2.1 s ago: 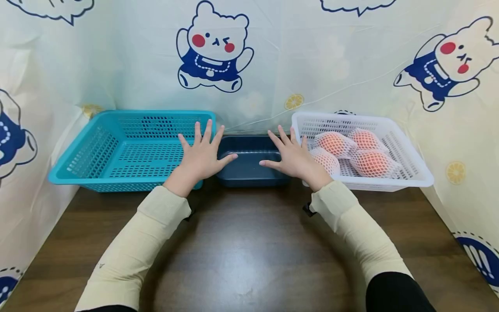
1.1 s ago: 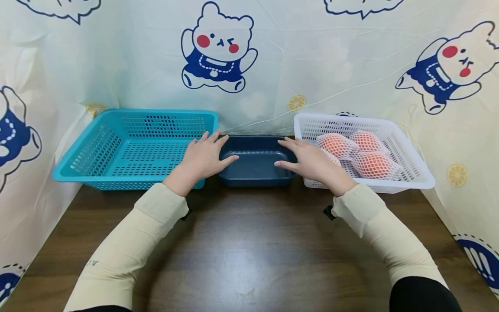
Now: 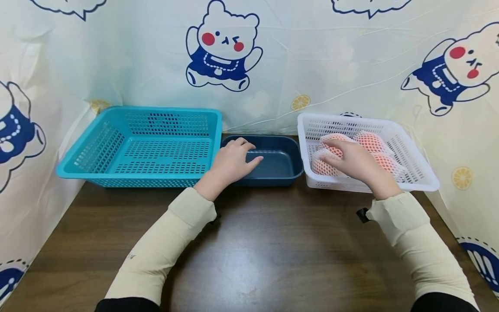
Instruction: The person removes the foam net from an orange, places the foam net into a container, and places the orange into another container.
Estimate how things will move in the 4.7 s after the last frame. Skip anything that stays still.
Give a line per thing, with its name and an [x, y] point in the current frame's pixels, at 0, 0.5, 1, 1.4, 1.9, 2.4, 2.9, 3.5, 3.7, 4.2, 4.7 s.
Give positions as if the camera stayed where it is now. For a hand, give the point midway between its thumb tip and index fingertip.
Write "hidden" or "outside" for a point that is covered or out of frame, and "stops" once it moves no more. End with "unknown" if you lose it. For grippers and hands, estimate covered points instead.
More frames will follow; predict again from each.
orange: [326, 164] [326, 164] [326, 164] [330, 162] [329, 162] [329, 162] [329, 158] [331, 151] [331, 149] [332, 144] [332, 154]
white foam net: [324, 164] [324, 164] [324, 164] [331, 161] [330, 162] [329, 161] [329, 158] [332, 149] [333, 147] [339, 142] [350, 151]
left hand: [250, 154] [275, 155] [291, 156] [297, 155] [298, 156] [298, 156] [299, 157] [299, 159] [298, 159] [295, 157] [279, 167]
right hand: [314, 149] [320, 152] [317, 155] [314, 159] [313, 160] [313, 160] [315, 158] [315, 150] [315, 148] [312, 142] [300, 152]

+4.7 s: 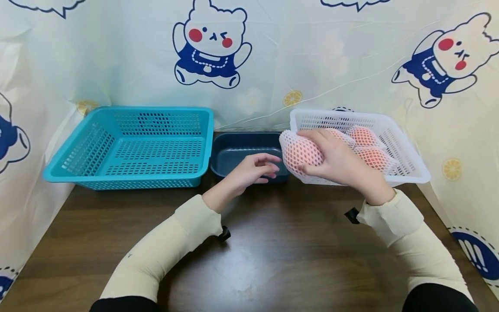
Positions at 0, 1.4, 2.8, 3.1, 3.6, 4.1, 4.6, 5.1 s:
orange: [302, 153] [257, 201] [258, 212] [256, 211] stops
white foam net: [301, 153] [256, 201] [258, 210] [256, 210] stops
left hand: [271, 165] [236, 195] [242, 199] [241, 199] [243, 195] [245, 203] [241, 200] [246, 202]
right hand: [291, 149] [247, 194] [254, 196] [254, 198] [251, 201] [250, 198] [252, 203] [249, 199]

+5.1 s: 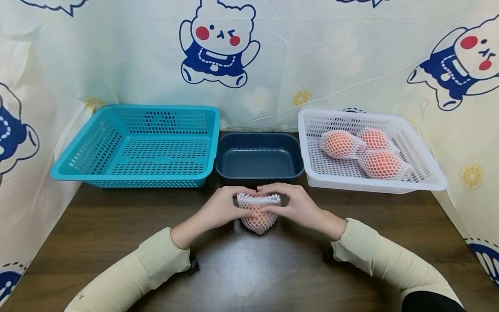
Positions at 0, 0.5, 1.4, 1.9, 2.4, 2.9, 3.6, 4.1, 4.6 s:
white foam net: [259, 212] [261, 216] [260, 218] [259, 218] [258, 208] [259, 203] [256, 172] [253, 149] [245, 155]
right hand: [254, 201] [257, 209] [255, 210] [257, 208] [258, 197] [257, 197] [253, 165] [254, 143] [242, 151]

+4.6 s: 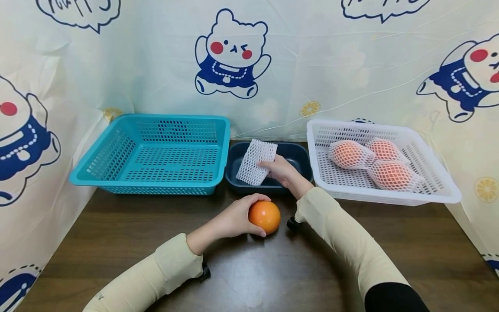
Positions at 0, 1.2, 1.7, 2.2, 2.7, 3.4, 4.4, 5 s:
orange: [264, 218] [261, 212] [252, 200] [235, 181] [211, 168] [174, 160] [139, 167] [133, 170]
white foam net: [257, 162] [258, 171] stops
left hand: [261, 216] [260, 210] [249, 195] [229, 174] [201, 159] [171, 152] [133, 161] unknown
right hand: [251, 159] [260, 158] [256, 159] [243, 151] [222, 160] [217, 164] stops

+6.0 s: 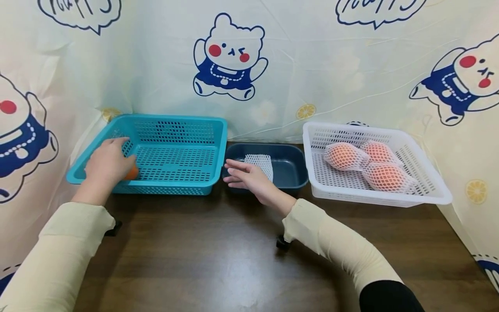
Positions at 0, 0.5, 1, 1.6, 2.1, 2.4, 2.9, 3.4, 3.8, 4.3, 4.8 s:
left hand: [123, 146] [149, 143] [176, 145] [215, 152] [249, 156] [270, 164] [289, 162] [300, 166] stops
right hand: [220, 166] [234, 173] [255, 174] [292, 177] [329, 177] [348, 176] [377, 174] [387, 168] [381, 170] [380, 171] [382, 174]

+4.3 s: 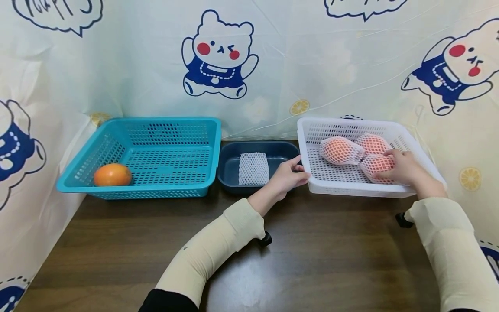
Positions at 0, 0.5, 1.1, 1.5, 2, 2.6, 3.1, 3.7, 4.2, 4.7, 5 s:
orange in white foam net: [378, 167] [377, 168] [377, 165] [377, 158] [365, 154] [340, 162] [315, 176] [290, 197] [266, 213] [257, 225] [258, 226]
left hand: [300, 164] [299, 164] [299, 164] [300, 166] [299, 169] [294, 168] [282, 176] [256, 196] [245, 205] [243, 217] [245, 217]
right hand: [375, 164] [377, 167] [376, 164] [375, 159] [355, 153] [328, 157] [305, 169] [283, 190] [261, 206] [252, 219] [253, 219]

